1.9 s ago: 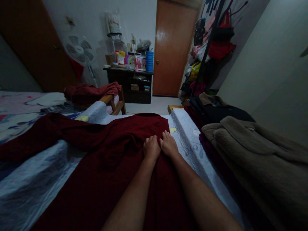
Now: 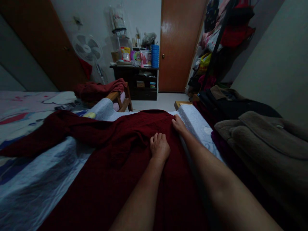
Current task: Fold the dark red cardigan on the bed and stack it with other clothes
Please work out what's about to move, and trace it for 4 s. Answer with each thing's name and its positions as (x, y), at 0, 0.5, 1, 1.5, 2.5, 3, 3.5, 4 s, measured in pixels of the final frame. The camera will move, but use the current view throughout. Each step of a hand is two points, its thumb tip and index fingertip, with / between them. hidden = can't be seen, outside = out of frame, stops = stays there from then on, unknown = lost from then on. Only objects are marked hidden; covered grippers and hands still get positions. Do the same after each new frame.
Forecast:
dark red cardigan: (135, 163) (135, 163) (134, 164) (134, 166) (131, 170) (130, 181) (124, 193) (123, 209)
left hand: (164, 141)/(166, 137) (164, 142)/(165, 136) (165, 141)/(166, 137) (164, 142)/(166, 137) (164, 142)/(166, 136) (165, 142)/(166, 137) (172, 170)/(170, 155) (155, 173)/(154, 160)
right hand: (173, 119)/(171, 117) (166, 127)/(169, 123) (168, 136)/(171, 129) (170, 150)/(175, 140) (170, 187)/(171, 165) outside/(173, 218) outside/(175, 230) outside/(177, 218)

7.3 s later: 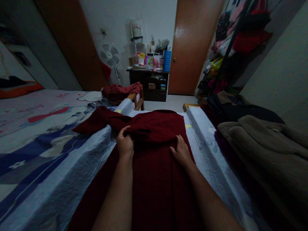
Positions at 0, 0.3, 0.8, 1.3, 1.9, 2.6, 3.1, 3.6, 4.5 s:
left hand: (130, 135)/(130, 127) (132, 139)/(135, 133) (158, 146)/(161, 139) (152, 140)/(155, 138) (144, 147)/(146, 139) (159, 150)/(165, 142) (146, 141)/(150, 135) (131, 143)/(133, 139) (131, 126)/(129, 121)
right hand: (172, 147)/(177, 135) (172, 148)/(173, 138) (172, 146)/(172, 138) (167, 128)/(169, 122) (167, 128)/(169, 122) (172, 124)/(175, 119) (171, 127)/(174, 122) (165, 136)/(167, 130) (145, 139)/(146, 132)

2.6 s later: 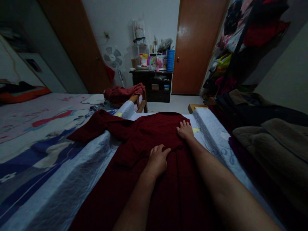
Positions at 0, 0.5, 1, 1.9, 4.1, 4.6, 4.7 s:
dark red cardigan: (147, 162) (147, 165) (146, 167) (143, 167) (148, 199) (146, 194) (146, 193)
left hand: (163, 159)/(170, 149) (148, 149)/(152, 142) (131, 151)/(134, 146) (130, 133)/(128, 126) outside/(171, 210) (165, 169)/(164, 162) (165, 164)/(165, 159)
right hand: (177, 127)/(181, 122) (176, 131)/(179, 126) (169, 142)/(172, 134) (148, 146)/(149, 137) outside outside outside

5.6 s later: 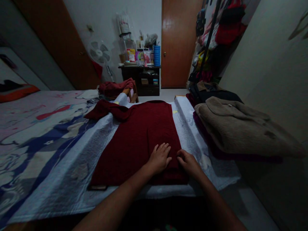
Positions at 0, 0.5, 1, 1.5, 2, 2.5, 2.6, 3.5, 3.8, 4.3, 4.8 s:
left hand: (171, 158)/(171, 148) (174, 162)/(174, 150) (174, 163)/(171, 152) (162, 129)/(163, 124) (159, 122)/(162, 118) (165, 125)/(165, 120) (165, 125)/(166, 120) (166, 125)/(164, 119) (166, 125)/(161, 118) unknown
right hand: (179, 158)/(176, 156) (180, 158)/(177, 158) (167, 136)/(166, 130) (167, 138)/(166, 131) (166, 124)/(164, 119) (168, 116)/(169, 113) (169, 112)/(170, 110) (167, 107)/(167, 105) (160, 111)/(162, 109) (161, 109)/(166, 106) (163, 107)/(167, 104)

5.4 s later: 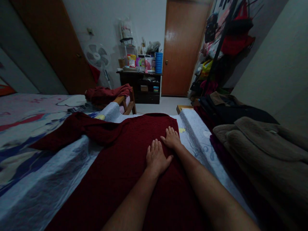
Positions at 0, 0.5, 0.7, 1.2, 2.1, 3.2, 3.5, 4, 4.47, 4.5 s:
dark red cardigan: (136, 166) (136, 165) (135, 165) (135, 170) (134, 186) (128, 206) stops
right hand: (161, 136)/(166, 129) (164, 126)/(170, 121) (165, 125)/(170, 121) (166, 137)/(170, 130) (171, 179)/(174, 162) (180, 225)/(179, 195) outside/(174, 203) outside/(184, 212) outside/(191, 219) outside/(191, 218)

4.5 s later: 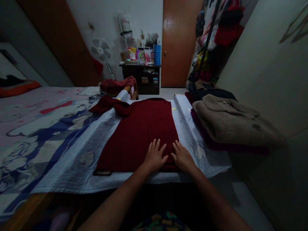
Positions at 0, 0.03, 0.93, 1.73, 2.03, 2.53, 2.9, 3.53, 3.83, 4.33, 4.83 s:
left hand: (167, 156)/(166, 144) (167, 156)/(166, 144) (165, 132)/(160, 124) (161, 126)/(161, 121) (162, 124)/(161, 119) (163, 121)/(161, 116) (163, 120)/(161, 116) (161, 145)/(159, 137) (161, 145)/(159, 136) (161, 137)/(160, 133) (159, 124)/(159, 120)
right hand: (172, 152)/(173, 143) (173, 151)/(173, 143) (169, 143)/(169, 135) (166, 126)/(165, 120) (164, 126)/(165, 121) (164, 127)/(166, 121) (163, 136)/(165, 127) (165, 140)/(166, 132) (165, 151)/(165, 139) (169, 132)/(167, 132) (163, 121)/(166, 116)

